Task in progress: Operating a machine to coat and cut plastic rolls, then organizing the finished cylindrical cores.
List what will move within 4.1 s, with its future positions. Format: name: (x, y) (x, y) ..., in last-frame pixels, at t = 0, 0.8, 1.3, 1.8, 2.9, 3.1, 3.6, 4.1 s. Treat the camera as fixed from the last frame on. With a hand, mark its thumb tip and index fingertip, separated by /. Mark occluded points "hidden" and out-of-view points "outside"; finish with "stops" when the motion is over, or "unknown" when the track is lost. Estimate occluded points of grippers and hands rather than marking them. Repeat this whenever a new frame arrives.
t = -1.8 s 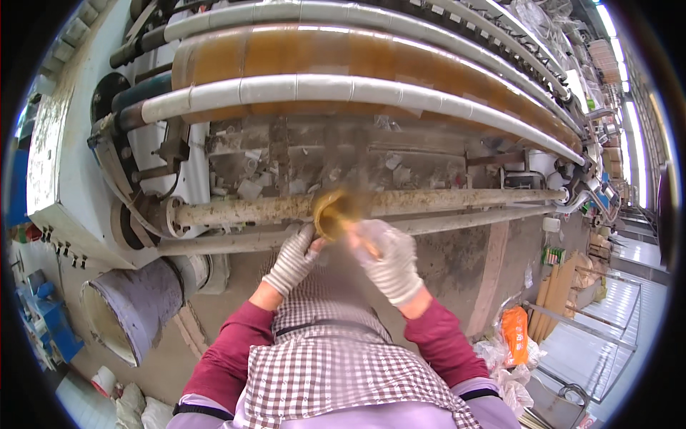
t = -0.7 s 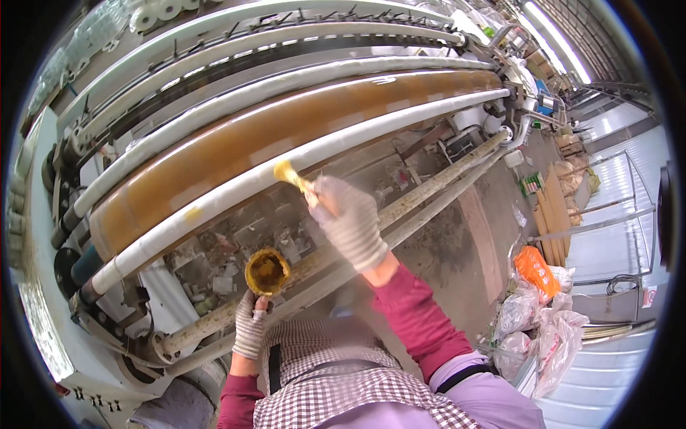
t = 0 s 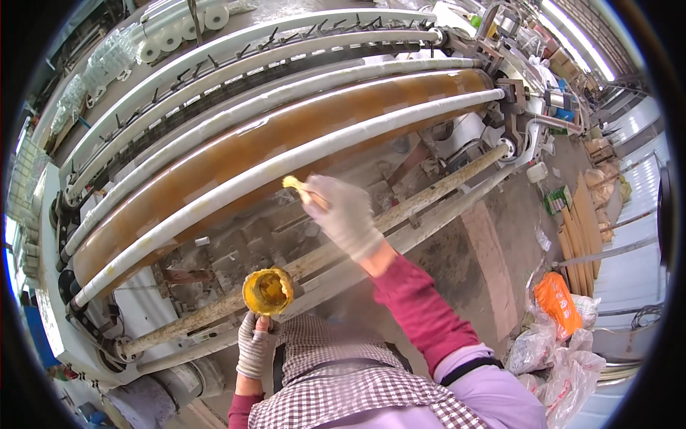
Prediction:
yellow glue cup: (268, 292) (405, 209) (457, 179) (512, 82) (517, 55) stops
wooden-handled glue brush: (308, 193) (462, 113) (489, 105) (576, 82) (533, 57) stops
clear plastic film sheet: hidden hidden hidden hidden hidden hidden (465, 138) (475, 94)
left hand: (265, 314)/(270, 316) (400, 232)/(400, 237) (456, 197)/(451, 202) (505, 89)/(499, 96) (525, 75)/(520, 75) (479, 139)/(471, 136) (448, 136)/(446, 136) (461, 87)/(460, 88)
right hand: (312, 195)/(314, 184) (457, 121)/(460, 113) (489, 107)/(490, 102) (578, 87)/(579, 88) (565, 92)/(562, 86) (564, 150)/(560, 152) (471, 122)/(468, 119) (489, 84)/(485, 83)

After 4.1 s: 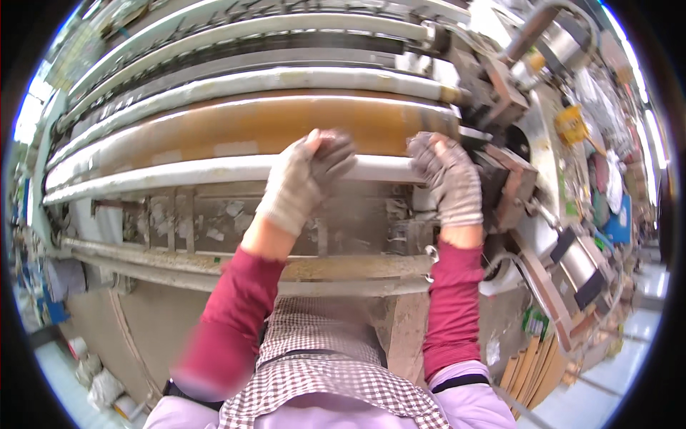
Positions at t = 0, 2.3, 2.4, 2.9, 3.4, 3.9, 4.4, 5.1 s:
clear plastic film sheet: (375, 156) (124, 217) (108, 205) (97, 211) (101, 211) (74, 182) (73, 200) (85, 210)
left hand: (317, 134)/(330, 135) (112, 226)/(117, 227) (94, 199)/(100, 201) (89, 214)/(94, 204) (87, 209)/(90, 209) (61, 171)/(62, 169) (77, 211)/(81, 205) (83, 205)/(83, 199)
right hand: (446, 147)/(441, 140) (139, 227)/(143, 229) (123, 200)/(129, 201) (102, 200)/(106, 200) (116, 211)/(119, 207) (83, 162)/(91, 157) (68, 187)/(64, 183) (66, 221)/(64, 217)

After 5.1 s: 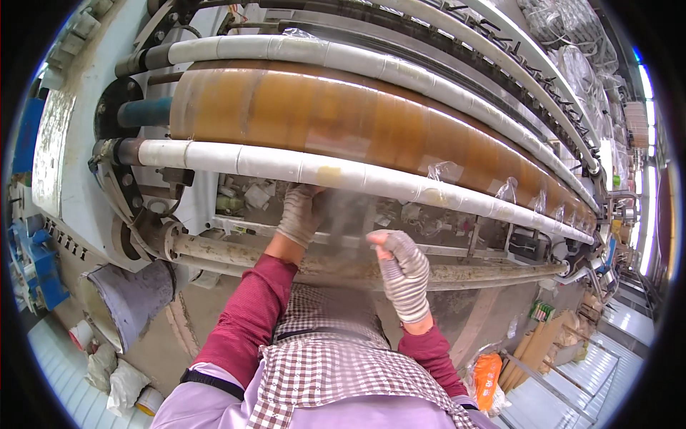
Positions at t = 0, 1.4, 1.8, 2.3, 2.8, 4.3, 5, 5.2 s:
left hand: (323, 188)/(320, 175) (329, 35)/(308, 40) (403, 46)/(417, 28) (533, 186)/(538, 163) (568, 198)/(572, 180) (587, 230)/(591, 221) (590, 226)/(592, 215) (591, 231)/(597, 222)
right hand: (384, 246)/(382, 237) (401, 165)/(405, 155) (488, 178)/(482, 175) (523, 310)/(522, 305) (532, 318)/(530, 315) (572, 282)/(577, 280) stops

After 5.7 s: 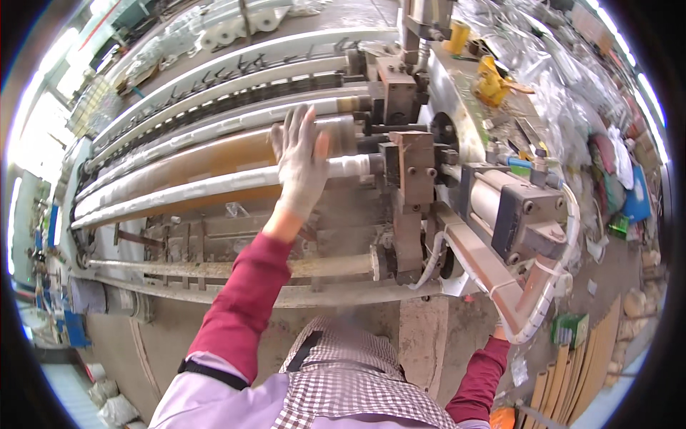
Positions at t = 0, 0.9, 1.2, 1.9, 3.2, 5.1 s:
orange utility knife: hidden hidden (470, 315) (342, 204) (438, 312) hidden
left hand: (325, 142)/(316, 116) (362, 325)/(359, 313) (394, 308)/(390, 290) (362, 252)/(345, 213) (342, 296)/(344, 280) (194, 411)/(188, 406)
right hand: (522, 285)/(532, 273) (534, 195)/(543, 178) (463, 320)/(461, 312) (341, 223)/(343, 207) (431, 327)/(434, 314) unknown

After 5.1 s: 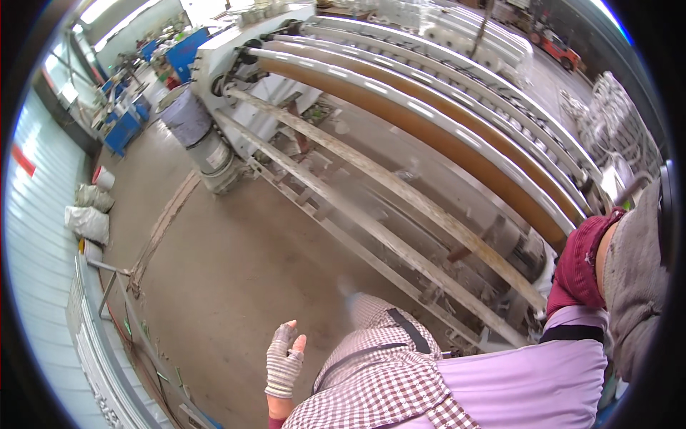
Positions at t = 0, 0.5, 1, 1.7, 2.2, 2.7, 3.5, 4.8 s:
small roll of clear plastic film: hidden hidden hidden hidden hidden (176, 114) hidden (176, 62)
left hand: (302, 338)/(293, 325) (237, 273)/(231, 265) (175, 216)/(173, 213) (155, 143)/(154, 138) (165, 109)/(161, 103) (166, 116)/(166, 106) (166, 112)/(168, 104) (145, 177)/(146, 181)

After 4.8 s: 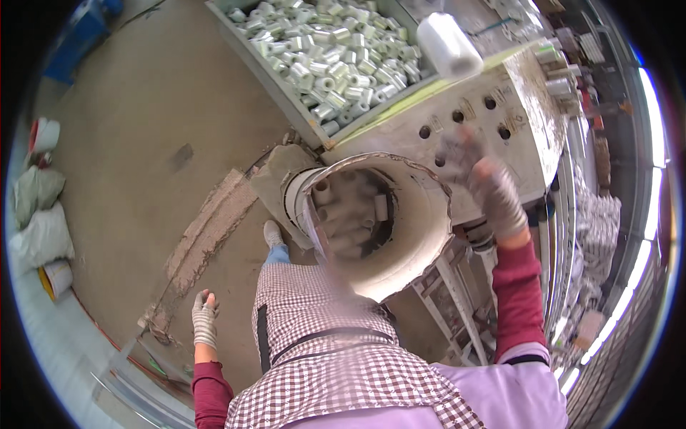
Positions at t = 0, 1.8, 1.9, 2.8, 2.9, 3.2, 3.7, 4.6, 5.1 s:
worn lavender bucket: (375, 223) outside outside outside outside outside outside outside outside
batch of short white cores: (348, 212) hidden hidden hidden hidden hidden outside outside outside
left hand: (212, 295)/(207, 290) outside outside outside outside outside outside outside outside
right hand: (485, 177)/(451, 141) outside outside outside outside outside outside outside outside

